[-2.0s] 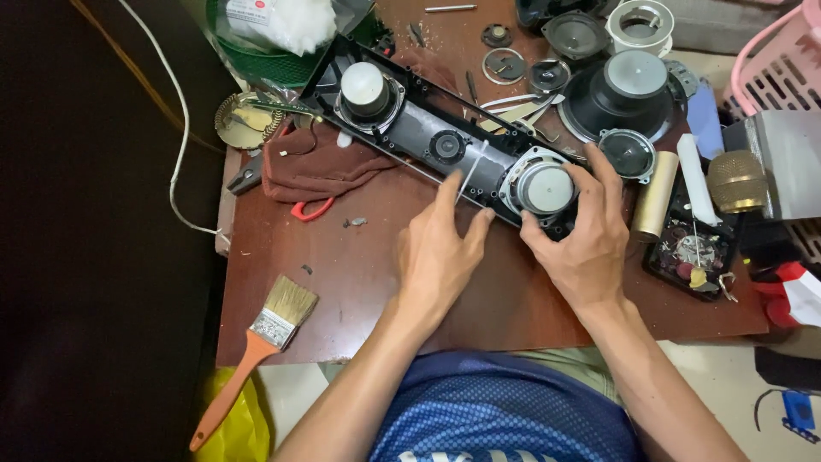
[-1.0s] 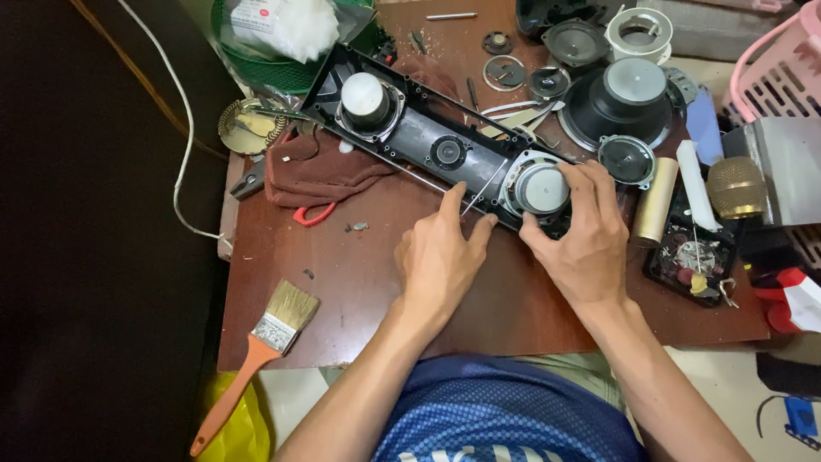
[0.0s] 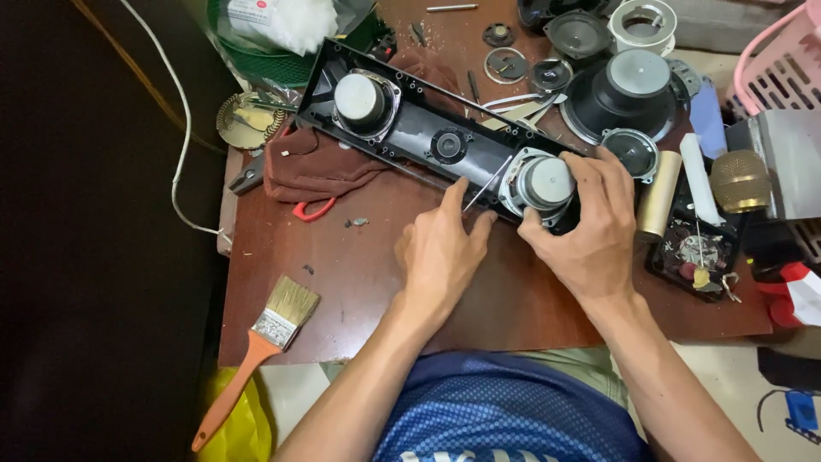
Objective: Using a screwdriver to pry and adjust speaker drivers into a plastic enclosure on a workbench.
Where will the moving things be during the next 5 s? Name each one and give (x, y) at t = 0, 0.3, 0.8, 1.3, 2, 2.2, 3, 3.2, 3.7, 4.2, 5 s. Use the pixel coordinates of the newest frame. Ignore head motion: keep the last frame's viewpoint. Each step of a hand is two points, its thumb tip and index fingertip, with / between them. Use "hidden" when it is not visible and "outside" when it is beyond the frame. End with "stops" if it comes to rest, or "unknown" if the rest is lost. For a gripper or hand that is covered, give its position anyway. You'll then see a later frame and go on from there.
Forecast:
red-handled screwdriver: (470, 204) (467, 203) (449, 196) stops
left hand: (490, 220)/(462, 184) (486, 216)/(460, 182) (469, 207)/(457, 182) stops
right hand: (535, 210)/(566, 162) (545, 206)/(581, 153) (546, 203)/(581, 151) (535, 203)/(562, 156) (534, 205)/(563, 156) (533, 202)/(559, 156) (516, 203)/(511, 189) (507, 204)/(504, 192) (517, 182)/(523, 172) (530, 186)/(539, 177) (528, 192)/(532, 185)

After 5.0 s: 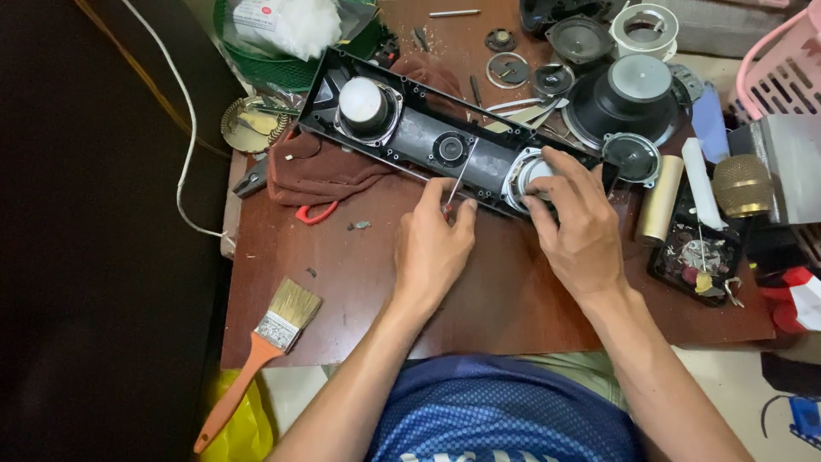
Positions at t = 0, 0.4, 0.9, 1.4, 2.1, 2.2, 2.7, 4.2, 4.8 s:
red-handled screwdriver: (452, 196) (453, 195) (452, 195) (444, 204) (471, 254) (481, 259) (489, 258) (490, 257) (482, 243)
left hand: (469, 206)/(458, 187) (470, 210)/(459, 189) (471, 209)/(459, 189) (465, 209)/(451, 188) (470, 264)/(479, 255) (483, 269)/(484, 267) (490, 262)/(487, 269) (486, 261)/(484, 270) (478, 246)/(475, 277)
right hand: (529, 196)/(533, 190) (526, 195)/(532, 191) (531, 198)/(538, 195) (561, 219)/(557, 212) (571, 239)/(573, 227) (568, 236)/(572, 223) (552, 236)/(547, 229) (546, 232)/(540, 227) (595, 202)/(628, 192)

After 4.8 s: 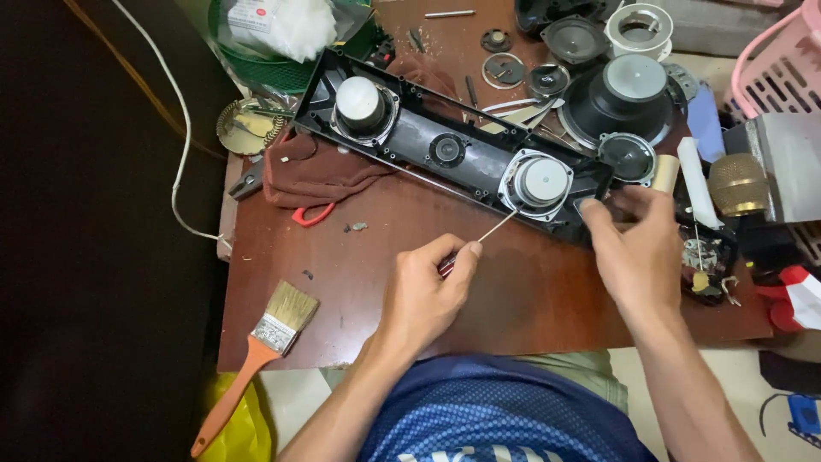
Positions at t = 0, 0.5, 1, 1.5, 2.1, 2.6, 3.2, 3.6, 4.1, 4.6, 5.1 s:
red-handled screwdriver: (477, 243) (484, 250) (497, 239) (492, 237) (482, 233) (487, 219) (475, 214) (467, 215) (467, 215) (469, 214) (473, 220)
left hand: (473, 246)/(471, 277) (476, 255)/(487, 294) (492, 239)/(504, 262) (485, 242)/(501, 257) (481, 249)/(477, 236) (485, 224)/(484, 220) (463, 203)/(473, 205) (458, 206)/(468, 214) (460, 203)/(468, 210) (460, 204)/(470, 210) (462, 212)/(473, 217)
right hand: (590, 201)/(623, 191) (593, 205)/(610, 190) (594, 207)/(608, 193) (588, 207)/(607, 189) (582, 212)/(611, 197) (586, 219)/(613, 198) (584, 215)/(613, 196) (585, 214)/(613, 196) (535, 215)/(548, 217) (523, 214)/(532, 223) (527, 217)/(535, 218)

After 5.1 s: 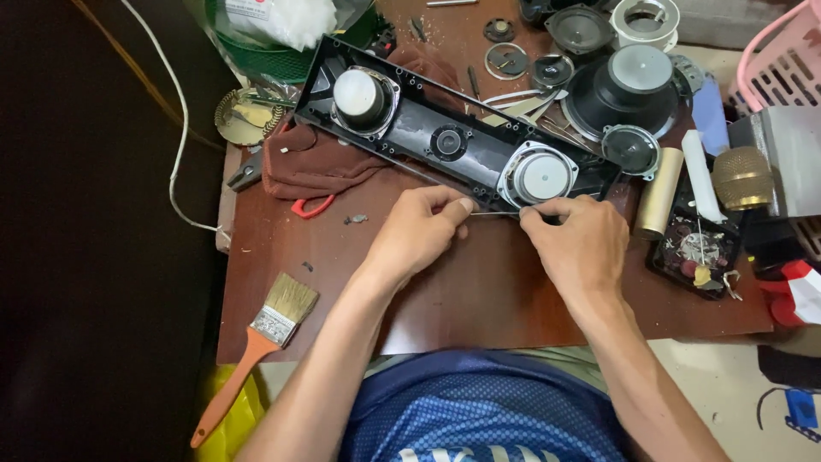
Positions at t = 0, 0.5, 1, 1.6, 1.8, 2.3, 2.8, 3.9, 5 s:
red-handled screwdriver: (475, 214) (470, 214) (479, 210) (483, 210) (488, 209) (469, 230) (449, 263) stops
left hand: (463, 206)/(474, 211) (458, 208)/(472, 212) (466, 202)/(476, 203) (470, 206)/(478, 205) (489, 208)/(483, 198) (505, 218)/(502, 229) (494, 219)/(492, 238) (491, 232)/(489, 235) (493, 232)/(491, 230)
right hand: (530, 211)/(537, 213) (537, 216)/(540, 214) (528, 206)/(536, 216) (560, 213)/(563, 209) (555, 220)/(557, 215) (510, 232)/(513, 232) (499, 229)/(499, 229) (530, 189)/(568, 149) (532, 191)/(575, 147)

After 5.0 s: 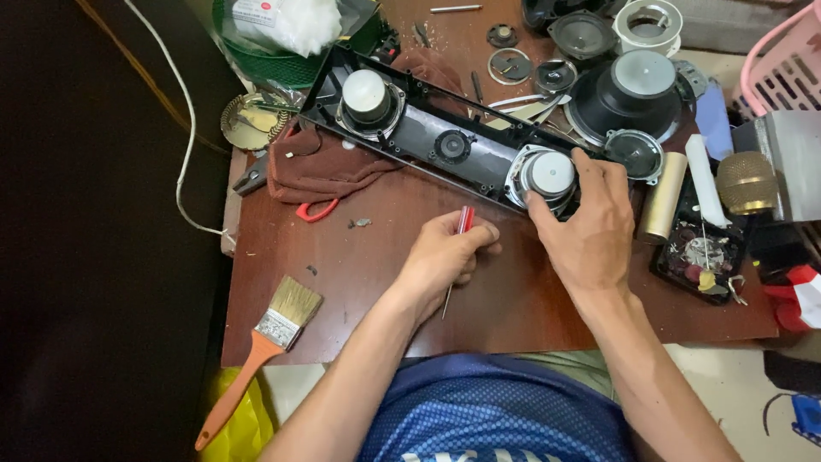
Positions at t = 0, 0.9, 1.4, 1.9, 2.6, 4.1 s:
red-handled screwdriver: (455, 261) (457, 262) (457, 261) (457, 261) (458, 263) (481, 261)
left hand: (497, 236)/(495, 233) (497, 236)/(499, 233) (497, 238)/(499, 232) (498, 238)/(500, 233) (499, 235)/(499, 238) (477, 268)/(492, 255)
right hand: (535, 195)/(579, 151) (544, 201)/(586, 148) (538, 194)/(570, 148) (538, 194)/(570, 149) (527, 253)/(519, 235) (537, 234)/(525, 219)

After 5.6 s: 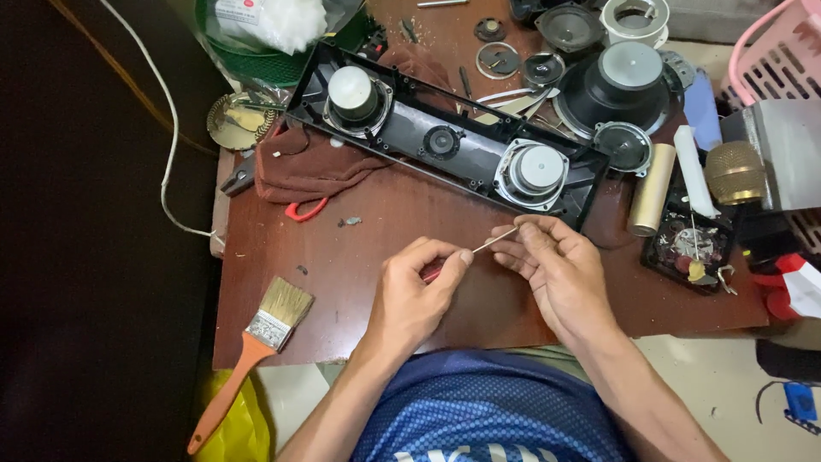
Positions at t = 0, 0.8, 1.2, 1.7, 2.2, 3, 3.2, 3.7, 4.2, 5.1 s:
red-handled screwdriver: (472, 252) (474, 253) (473, 253) (465, 243) (470, 257) (472, 258) (467, 252) (455, 241) (473, 236) hidden
left hand: (464, 256)/(469, 260) (476, 258)/(470, 263) (477, 256)/(469, 264) (470, 252)/(463, 232) (468, 268)/(481, 260) (478, 263)/(488, 253) (469, 261)/(480, 253) (456, 259)/(457, 238) (470, 249)/(472, 237) (498, 230)/(504, 220)
right hand: (524, 226)/(514, 220) (522, 222)/(508, 215) (523, 221)/(508, 215) (531, 217)/(517, 216) (523, 222)/(511, 214) (521, 221)/(504, 216) (527, 218)/(514, 211) (529, 218)/(520, 203) (501, 232)/(487, 224) (509, 231)/(500, 222)

